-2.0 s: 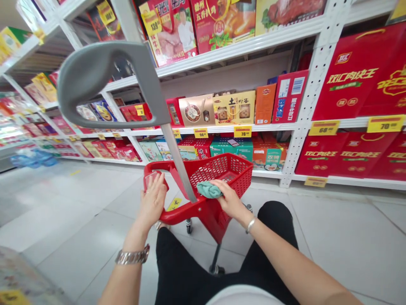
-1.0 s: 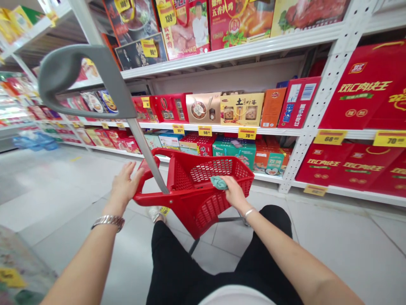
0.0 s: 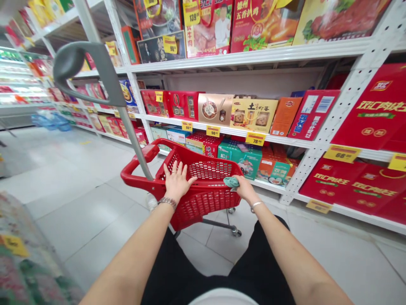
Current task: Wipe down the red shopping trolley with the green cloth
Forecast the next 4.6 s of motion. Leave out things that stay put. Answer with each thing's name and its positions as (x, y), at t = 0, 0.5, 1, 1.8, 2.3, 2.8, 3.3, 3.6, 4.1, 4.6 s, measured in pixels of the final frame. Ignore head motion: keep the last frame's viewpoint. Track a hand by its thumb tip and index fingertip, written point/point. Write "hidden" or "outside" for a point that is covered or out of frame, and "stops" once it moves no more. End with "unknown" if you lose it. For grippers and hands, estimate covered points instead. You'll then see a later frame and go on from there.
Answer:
red shopping trolley: (193, 188) (197, 188) (201, 188) (202, 192) (202, 192) (200, 190) (201, 192) (199, 189) (200, 186) (197, 191)
green cloth: (232, 182) (241, 187) (230, 211) (234, 223) (222, 231) (230, 231) (229, 187) (225, 191) (221, 215) (205, 237)
left hand: (195, 175)/(187, 165) (194, 177)/(188, 166) (203, 183)/(195, 173) (197, 189)/(191, 181) (199, 212)/(193, 199) (191, 207)/(185, 192) (195, 211)/(183, 194) (192, 207)/(181, 191) (189, 203)/(183, 186) (174, 195)/(177, 183)
right hand: (236, 189)/(230, 179) (244, 194)/(239, 186) (238, 220)/(228, 203) (249, 230)/(232, 218) (236, 237)/(220, 225) (243, 237)/(227, 230) (239, 190)/(227, 182) (234, 194)/(221, 189) (236, 219)/(218, 215) (222, 242)/(202, 235)

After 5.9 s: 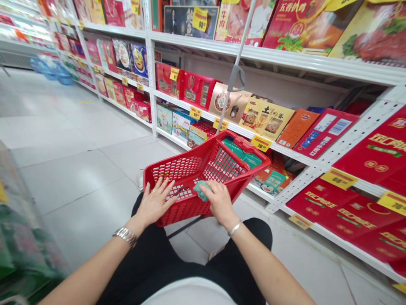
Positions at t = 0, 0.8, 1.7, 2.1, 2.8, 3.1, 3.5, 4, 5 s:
red shopping trolley: (200, 178) (198, 181) (201, 171) (201, 173) (202, 173) (198, 173) (196, 175) (198, 170) (195, 170)
green cloth: (202, 190) (244, 169) (187, 183) (231, 166) (175, 207) (211, 188) (240, 165) (194, 184) (228, 169)
left hand: (175, 195)/(174, 181) (167, 196)/(168, 182) (166, 176)/(165, 168) (171, 182)/(172, 174) (174, 187)/(177, 181) (172, 187)/(173, 180) (171, 187)/(168, 177) (171, 185)/(170, 176) (167, 163)/(165, 158)
right hand: (213, 196)/(198, 187) (250, 175)/(241, 167) (199, 190)/(184, 180) (240, 172)/(230, 161) (184, 212)/(173, 212) (217, 193)/(207, 189) (247, 169)/(238, 159) (198, 188)/(188, 183) (236, 173)/(224, 167)

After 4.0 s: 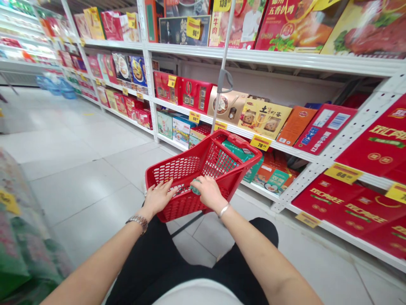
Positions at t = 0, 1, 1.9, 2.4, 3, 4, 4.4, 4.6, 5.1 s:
red shopping trolley: (200, 174) (196, 174) (210, 170) (205, 177) (192, 171) (191, 170) (191, 172) (192, 176) (192, 180)
green cloth: (196, 187) (229, 170) (222, 189) (243, 181) (230, 189) (205, 169) (210, 171) (207, 176) (191, 189)
left hand: (174, 190)/(172, 181) (169, 169)/(167, 163) (228, 197)/(224, 166) (187, 175)/(185, 156) (215, 174)/(213, 155) (170, 173)/(174, 158) (164, 172)/(170, 160) (150, 168)/(159, 159) (184, 181)/(191, 167)
right hand: (201, 191)/(190, 187) (237, 174)/(225, 169) (227, 197)/(212, 181) (255, 191)/(241, 174) (241, 199)/(228, 180) (212, 176)/(202, 163) (215, 176)/(206, 167) (213, 182)/(203, 172) (200, 195)/(188, 178)

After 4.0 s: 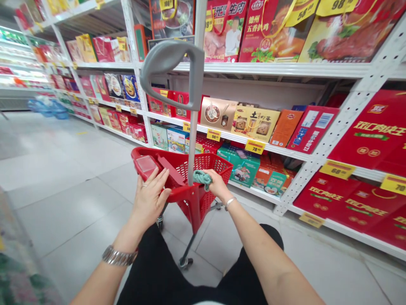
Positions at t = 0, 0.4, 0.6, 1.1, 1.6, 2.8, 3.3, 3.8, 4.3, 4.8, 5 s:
red shopping trolley: (187, 182) (188, 184) (189, 187) (189, 192) (191, 195) (193, 195) (194, 195) (192, 191) (191, 193) (186, 190) (188, 186)
green cloth: (202, 179) (207, 180) (204, 186) (189, 202) (209, 202) (208, 201) (204, 205) (200, 199) (230, 196) (233, 197) (223, 207)
left hand: (165, 187)/(169, 171) (159, 187)/(165, 174) (144, 185)/(153, 174) (180, 194)/(187, 179) (188, 184)/(181, 173) (192, 184)/(181, 180) (190, 186)/(179, 179) (191, 185)/(179, 181) (189, 188)/(181, 182) (179, 182)/(175, 177) (179, 180)/(177, 174)
right hand: (209, 186)/(198, 173) (213, 185)/(203, 177) (211, 192)/(201, 182) (198, 207)/(185, 190) (220, 209)/(207, 194) (207, 215)/(205, 195) (203, 219)/(193, 207) (199, 207)/(191, 198) (234, 201)/(226, 193) (233, 198)/(228, 197) (226, 209)/(220, 205)

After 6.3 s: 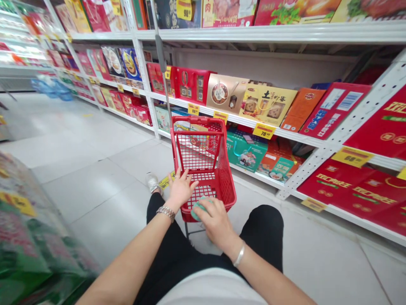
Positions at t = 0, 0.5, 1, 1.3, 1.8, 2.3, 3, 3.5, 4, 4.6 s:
red shopping trolley: (201, 171) (201, 176) (200, 171) (200, 172) (201, 175) (192, 176) (198, 179) (206, 178) stops
green cloth: (199, 210) (221, 214) (186, 213) (196, 213) (216, 212) (198, 209) (216, 165) (202, 205) (228, 208) (210, 197)
left hand: (195, 182)/(193, 177) (191, 187)/(191, 180) (188, 187)/(188, 179) (187, 192)/(182, 178) (192, 193)/(191, 180) (181, 193)/(180, 182) (184, 195)/(179, 186) (186, 196)/(184, 185) (187, 196)/(185, 186) (187, 196)/(186, 188)
right hand: (204, 216)/(192, 211) (223, 210)/(217, 203) (188, 221)/(185, 208) (203, 219)/(195, 210) (223, 216)/(212, 207) (207, 215)/(194, 208) (222, 165)/(220, 156) (210, 211)/(194, 207) (224, 195)/(218, 182) (208, 205)/(208, 187)

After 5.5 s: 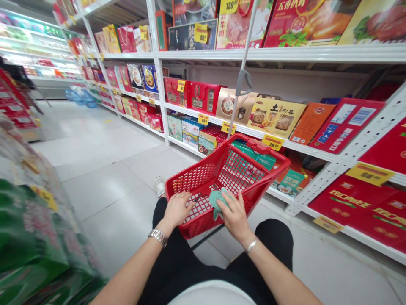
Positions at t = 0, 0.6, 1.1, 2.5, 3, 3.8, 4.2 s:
red shopping trolley: (216, 185) (213, 183) (213, 175) (209, 177) (207, 175) (197, 186) (198, 182)
green cloth: (218, 202) (250, 176) (218, 182) (258, 195) (249, 183) (243, 167) (246, 165)
left hand: (194, 202)/(193, 195) (194, 196)/(194, 192) (198, 179)/(200, 173) (187, 171)/(189, 166) (236, 170)/(234, 161) (224, 226)/(229, 193) (225, 221)/(228, 187)
right hand: (224, 209)/(215, 203) (255, 176)/(249, 172) (221, 186)/(216, 184) (264, 200)/(257, 189) (251, 186)/(245, 177) (249, 165)/(242, 159) (252, 164)/(245, 159)

